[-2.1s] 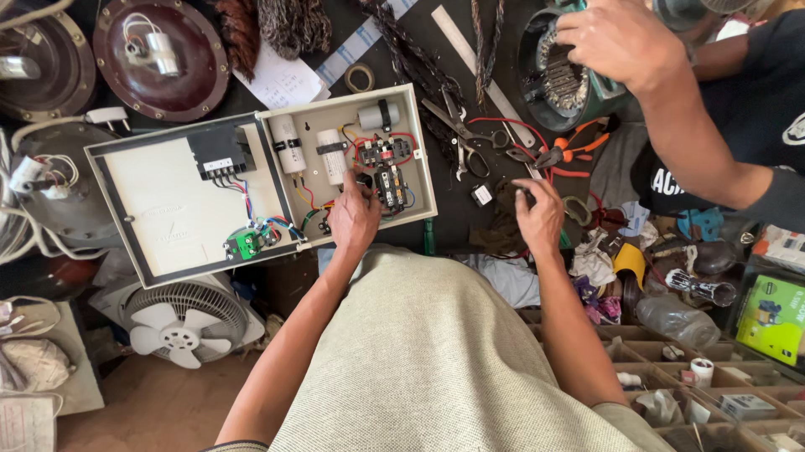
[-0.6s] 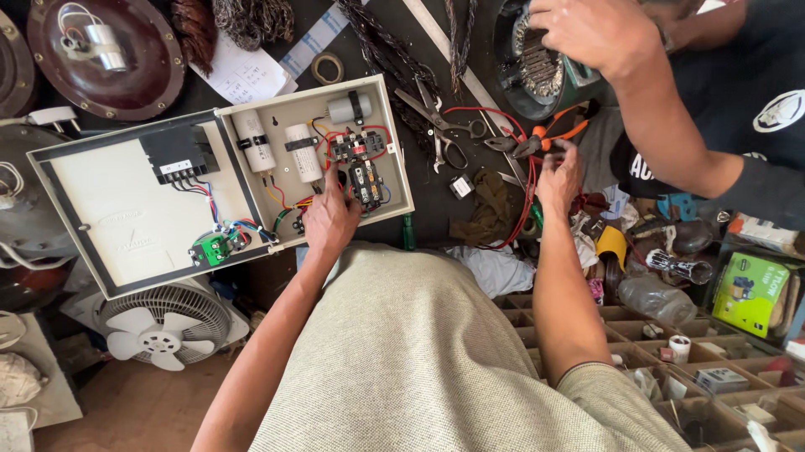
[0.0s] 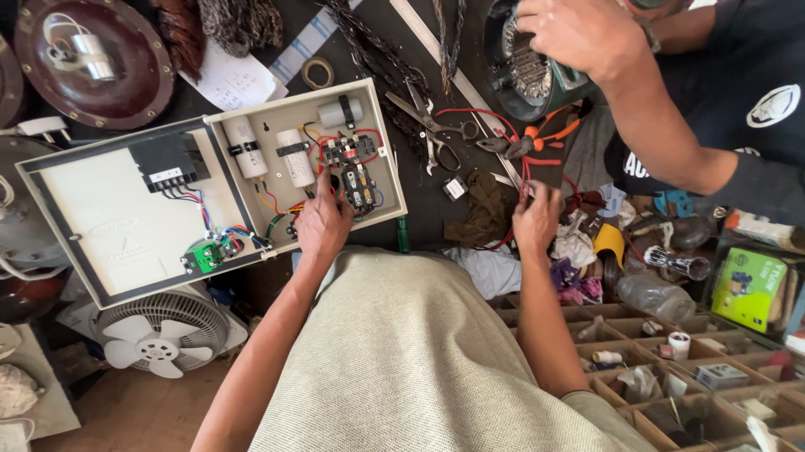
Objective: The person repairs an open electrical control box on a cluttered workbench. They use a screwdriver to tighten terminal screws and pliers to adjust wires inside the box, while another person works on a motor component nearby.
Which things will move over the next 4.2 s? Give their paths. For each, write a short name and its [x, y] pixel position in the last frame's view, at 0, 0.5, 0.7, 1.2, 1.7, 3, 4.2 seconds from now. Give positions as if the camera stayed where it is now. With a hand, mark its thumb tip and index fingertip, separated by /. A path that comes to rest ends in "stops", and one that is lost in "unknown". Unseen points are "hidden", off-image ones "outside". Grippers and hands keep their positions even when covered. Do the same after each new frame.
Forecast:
long green-handled screwdriver: [517, 185] [518, 192] [518, 202] [547, 233] [620, 247] [406, 262] [348, 217]
left hand: [343, 202]/[322, 164] [342, 203]/[322, 165] [343, 204]/[323, 166] [345, 207]/[322, 165] [344, 206]/[323, 163] [334, 205]/[323, 167] [329, 212]/[326, 206]
right hand: [523, 194]/[531, 182] [529, 228]/[535, 201] [532, 236]/[536, 215] [588, 270]/[584, 270] [645, 262]/[702, 266] [432, 265]/[457, 261] [434, 253]/[429, 258]

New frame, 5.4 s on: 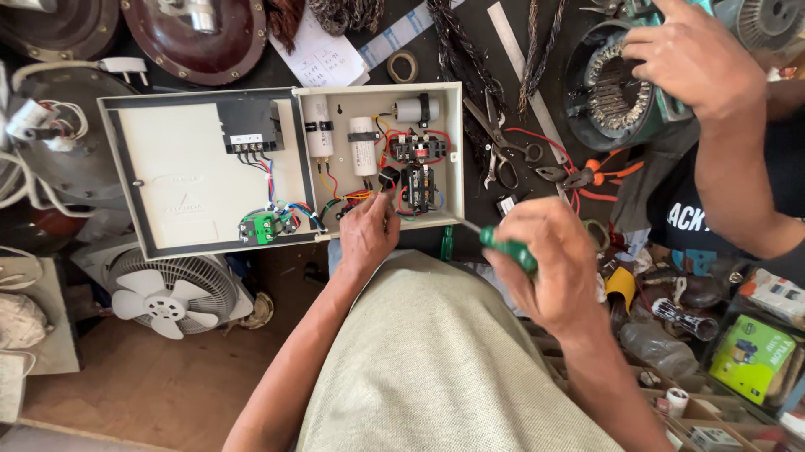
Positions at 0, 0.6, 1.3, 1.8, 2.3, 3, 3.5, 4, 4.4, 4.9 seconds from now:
long green-handled screwdriver: [478, 230] [577, 435] [562, 386] [578, 361] [591, 355] [724, 451] outside [788, 446] [620, 291] [511, 207]
left hand: [390, 211]/[393, 195] [455, 231]/[461, 212] [454, 227]/[451, 212] [450, 225]/[448, 206] [459, 221]/[455, 199] [457, 219]/[463, 202] [421, 214]/[457, 180] [418, 209]/[460, 185] [417, 213]/[455, 177] [402, 202]/[422, 167]
right hand: [489, 252]/[504, 236] [472, 252]/[490, 243] [475, 235]/[514, 218] [483, 228]/[522, 201] [489, 219]/[521, 187] [481, 233]/[517, 211] [506, 254]/[537, 243] [506, 292]/[541, 296] [587, 298]/[613, 316] [474, 238]/[484, 238]

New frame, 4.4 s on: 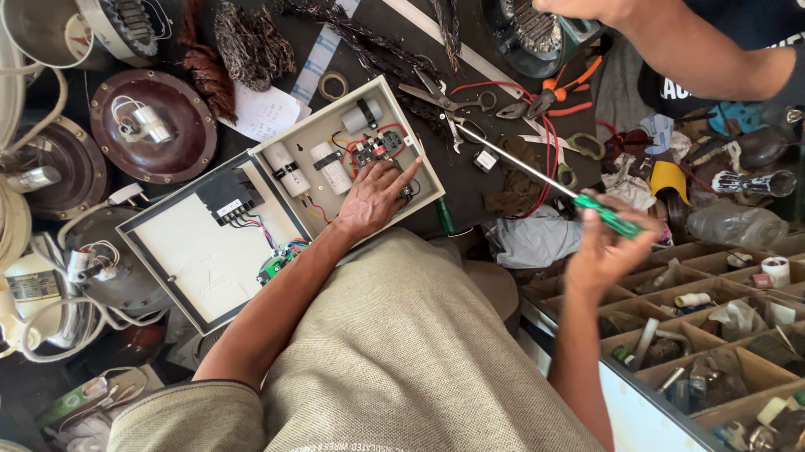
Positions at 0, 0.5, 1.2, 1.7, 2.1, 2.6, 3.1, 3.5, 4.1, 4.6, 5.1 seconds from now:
long green-handled screwdriver: [560, 187] [460, 160] [443, 120] stops
left hand: [403, 204]/[417, 157] [382, 201]/[383, 162] [376, 198]/[379, 187] [391, 205]/[382, 194] [393, 201]/[383, 197] [393, 206]/[381, 196] [429, 233]/[419, 233] [435, 249]/[430, 236] [428, 245]/[431, 233] [432, 251]/[433, 234] [429, 245]/[430, 230]
right hand: [588, 210]/[622, 217] [476, 204]/[484, 200] [414, 174]/[412, 181] [423, 196]/[420, 189] [421, 189]/[425, 193] [445, 173]/[437, 171] [479, 203]/[475, 194] [439, 227]/[440, 204] [437, 208]/[438, 209] [440, 210]/[436, 207] [438, 216]/[440, 208]

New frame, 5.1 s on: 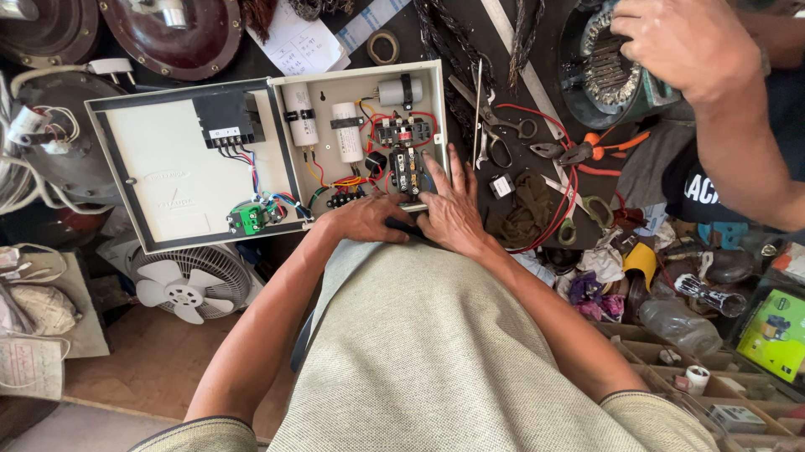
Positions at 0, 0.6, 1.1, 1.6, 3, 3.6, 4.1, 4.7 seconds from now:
left hand: [406, 243]/[413, 226] [402, 241]/[407, 231] [396, 240]/[412, 232] [390, 236]/[405, 236] [387, 227]/[397, 236] [377, 210]/[378, 206] [385, 202]/[369, 180] [373, 205]/[366, 152]
right hand: [426, 218]/[431, 210] [428, 218]/[426, 203] [429, 214]/[426, 204] [417, 202]/[412, 198] [402, 202]/[412, 199] [389, 190]/[387, 186] [387, 195]/[381, 186] [384, 184]/[376, 181]

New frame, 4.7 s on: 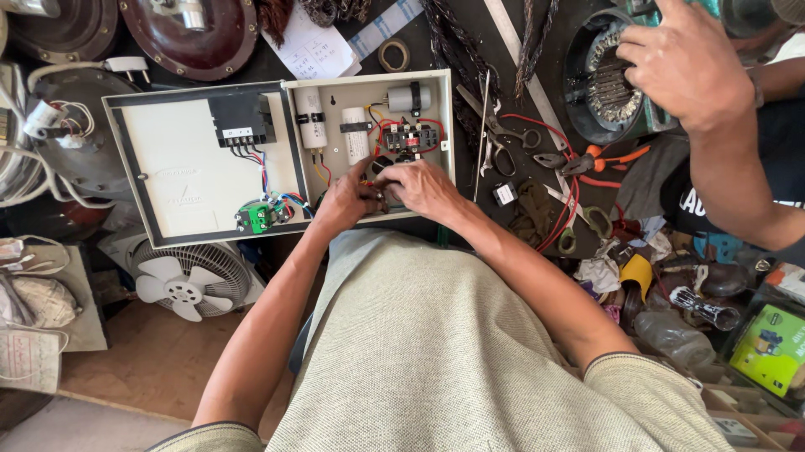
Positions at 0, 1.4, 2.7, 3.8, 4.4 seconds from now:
long green-handled screwdriver: [481, 151] [481, 151] [478, 172] [546, 274] [541, 257]
left hand: [377, 207]/[371, 154] [390, 211]/[394, 162] [395, 207]/[393, 156] [386, 184]/[393, 155] [393, 163]/[412, 137]
right hand: [389, 186]/[381, 183] [431, 186]/[427, 176] [463, 236]/[469, 221] [568, 310]/[603, 312] [573, 282]/[606, 286]

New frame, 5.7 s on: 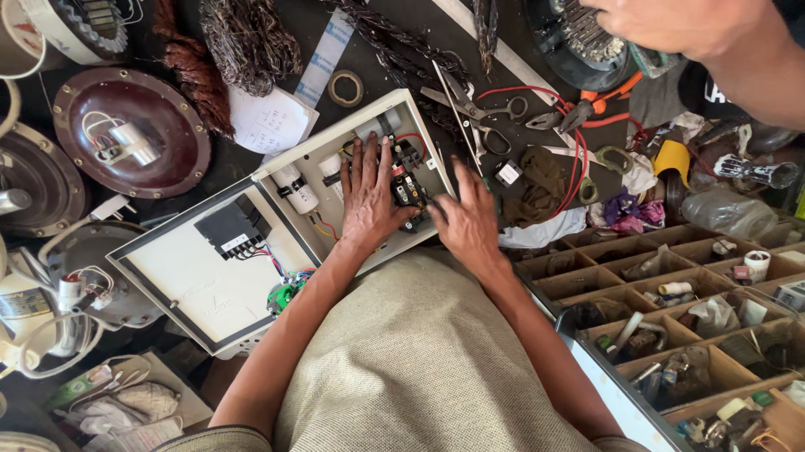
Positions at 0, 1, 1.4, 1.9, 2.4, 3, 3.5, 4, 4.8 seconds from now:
orange-handled pliers: [591, 102] [591, 102] [591, 102] [589, 96] [615, 231] [486, 169] [495, 237] [474, 239] [472, 234]
left hand: [419, 214]/[382, 138] [415, 212]/[382, 135] [422, 203]/[447, 166] [427, 208]/[447, 158] [444, 213]/[450, 155] [505, 198]/[527, 165] [431, 208]/[434, 164] [419, 209]/[445, 170] [416, 208]/[448, 173]
right hand: [430, 207]/[441, 199] [428, 205]/[436, 196] [546, 162]/[556, 146] [559, 114]/[600, 93] [658, 226]/[653, 226] [488, 244]/[484, 211] [536, 298]/[509, 271] [518, 286]/[526, 286] [518, 273]/[503, 260]

